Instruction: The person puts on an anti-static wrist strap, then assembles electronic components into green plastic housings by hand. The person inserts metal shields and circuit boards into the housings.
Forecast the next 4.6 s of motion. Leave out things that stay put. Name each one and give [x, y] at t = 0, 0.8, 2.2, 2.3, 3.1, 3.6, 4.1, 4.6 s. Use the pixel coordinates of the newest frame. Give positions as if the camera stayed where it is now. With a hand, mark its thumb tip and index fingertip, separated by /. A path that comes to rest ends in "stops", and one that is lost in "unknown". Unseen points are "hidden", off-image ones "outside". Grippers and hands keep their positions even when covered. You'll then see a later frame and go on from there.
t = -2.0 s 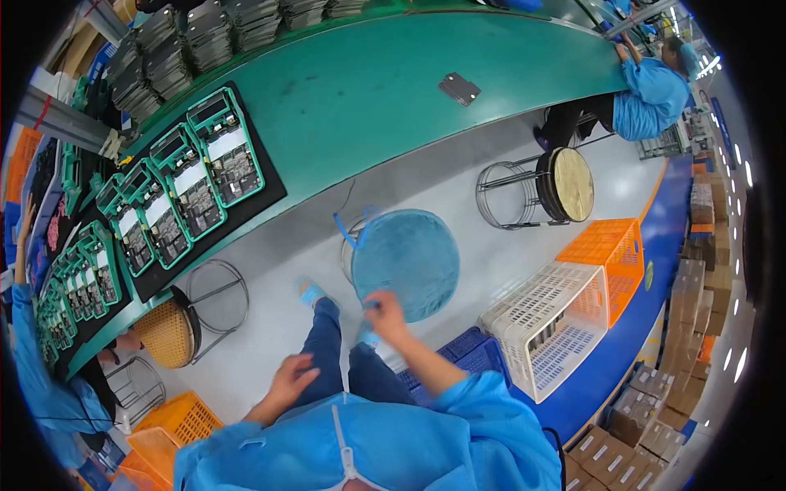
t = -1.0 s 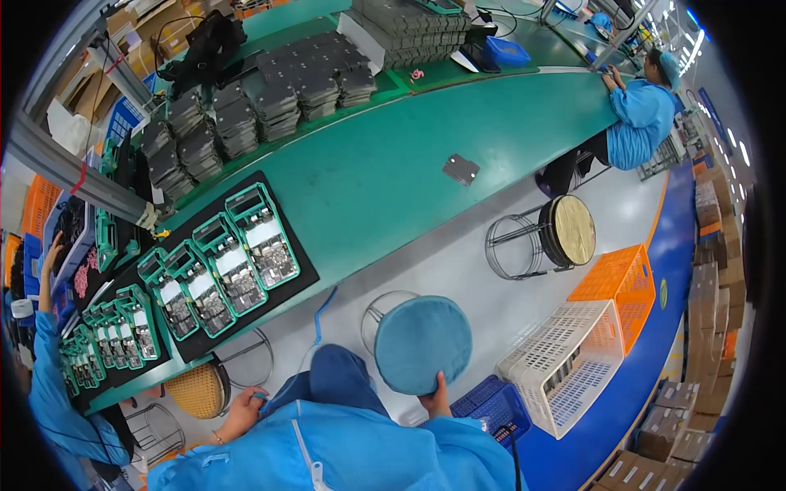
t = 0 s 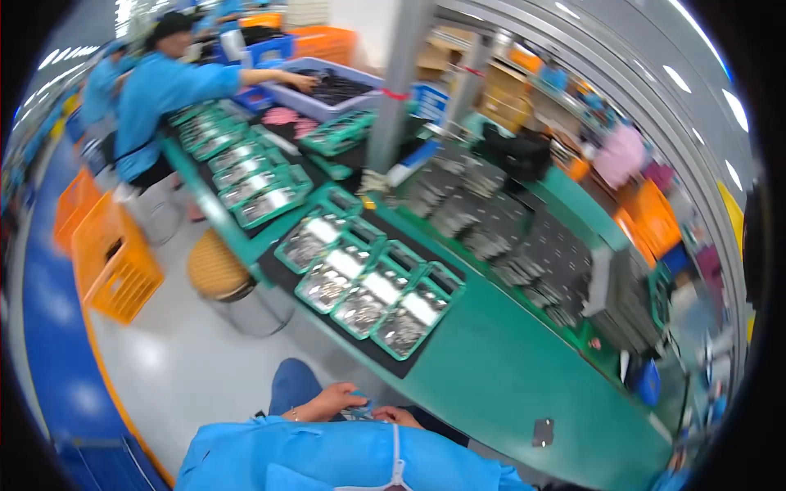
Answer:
blue anti-static wrist strap: [360, 403] [345, 383] [349, 395] [362, 398] [325, 391] [278, 397] [326, 379] [374, 390]
left hand: [363, 401]/[361, 400] [336, 382]/[350, 380] [352, 426]/[349, 403] [358, 427]/[355, 398] [333, 388]/[353, 352] [325, 312]/[331, 307] [370, 308]/[378, 311] [423, 329]/[422, 321]
right hand: [377, 419]/[373, 415] [344, 405]/[350, 389] [368, 399]/[355, 413] [372, 394]/[359, 410] [342, 451]/[317, 424] [296, 437]/[281, 416] [362, 397]/[369, 371] [384, 411]/[397, 399]

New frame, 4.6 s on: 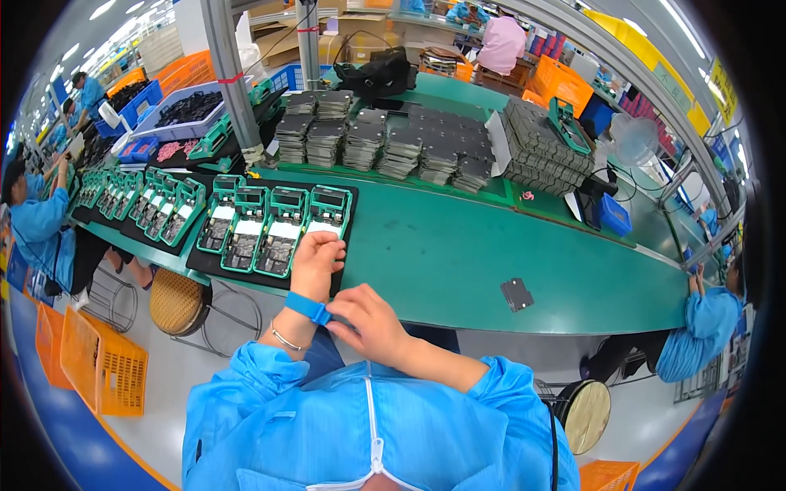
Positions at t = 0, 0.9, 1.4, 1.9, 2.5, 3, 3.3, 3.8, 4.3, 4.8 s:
blue anti-static wrist strap: [308, 308] [332, 329] [322, 332] [324, 328] [305, 326] [318, 327] [326, 326] [321, 325] hidden hidden
left hand: [334, 242]/[332, 237] [377, 283]/[377, 283] [372, 280]/[371, 282] [372, 270]/[373, 273] [342, 265]/[342, 265] [360, 280]/[360, 281] [374, 292]/[373, 293] [342, 246]/[344, 245] [361, 240]/[369, 246] [395, 309]/[398, 285]
right hand: [330, 327]/[331, 307] [334, 340]/[340, 327] [336, 352]/[338, 340] [332, 349]/[342, 341] [319, 343]/[328, 332] [339, 341]/[340, 331] [349, 345]/[349, 336] [328, 354]/[342, 326] [385, 325]/[390, 299] [605, 219]/[605, 222]

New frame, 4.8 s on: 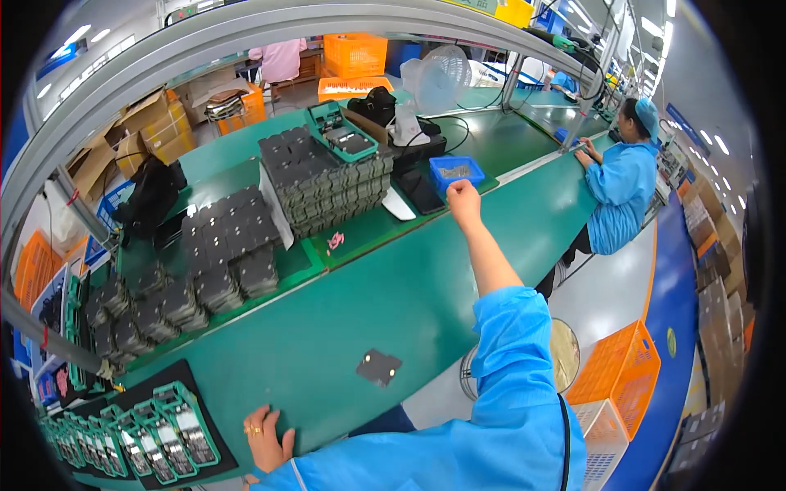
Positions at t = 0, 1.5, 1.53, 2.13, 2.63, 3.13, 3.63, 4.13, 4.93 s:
small white desk fan: [442, 79] [426, 88] [425, 88] [418, 82] stops
left hand: [289, 435]/[274, 417] [277, 447]/[269, 433] [277, 446]/[270, 432] [284, 443]/[274, 428] [216, 442]/[222, 437] [195, 459]/[214, 451] [218, 428]/[243, 426] [283, 435]/[268, 424] [281, 454]/[272, 440]
right hand: [445, 188]/[446, 190] [394, 155]/[407, 133] [393, 155]/[406, 134] [428, 160]/[434, 148] [276, 410]/[269, 400] outside [273, 487]/[260, 486] [409, 185]/[415, 181] [424, 104]/[438, 105]

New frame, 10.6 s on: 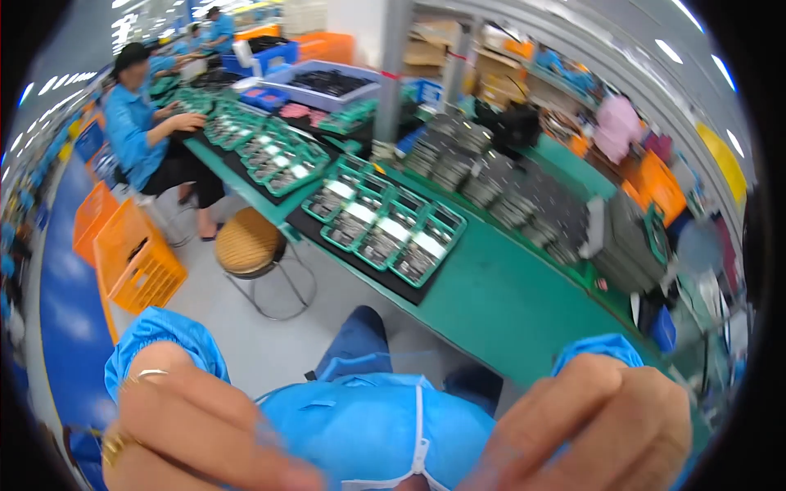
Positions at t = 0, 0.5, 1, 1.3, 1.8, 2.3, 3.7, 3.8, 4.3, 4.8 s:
black tray of green housings: [378, 230] [378, 230] [390, 233] [417, 250] [423, 254] [423, 254] [421, 263] [420, 260] [422, 262] [428, 261]
dark metal shield plate: hidden [549, 366] [549, 366] [549, 366] [549, 366] [549, 366] [546, 334] [557, 290] [556, 229] [556, 234]
left hand: outside [274, 231]/[275, 219] [310, 210]/[304, 206] [339, 212]/[345, 204] [416, 214]/[419, 204] [402, 378]/[400, 377] [344, 237]/[343, 227] [341, 239]/[340, 227] [345, 241]/[344, 228] [359, 233]/[343, 224]
right hand: outside [479, 302]/[474, 289] [448, 285]/[463, 270] [494, 307]/[508, 296] [353, 327]/[352, 321] [398, 303]/[407, 290] [536, 350]/[553, 323] [543, 308]/[560, 279] [546, 245]/[554, 216] [542, 249]/[551, 224]

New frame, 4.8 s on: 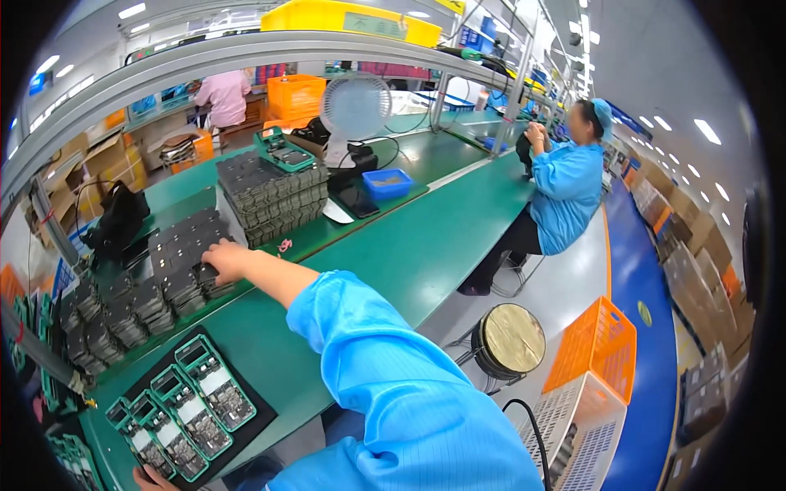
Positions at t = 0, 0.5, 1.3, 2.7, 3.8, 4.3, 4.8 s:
dark metal shield plate: [211, 270] [231, 303] [256, 472] [259, 466] stops
left hand: [145, 465]/[136, 471] [142, 451]/[134, 449] [216, 462]/[245, 446] [238, 466]/[250, 451] [241, 464]/[252, 451] stops
right hand: [220, 288]/[205, 263] [244, 330]/[223, 293] [282, 477]/[242, 461] [286, 471]/[259, 457] [286, 468]/[262, 453] [289, 467]/[264, 452] [290, 463]/[266, 448]

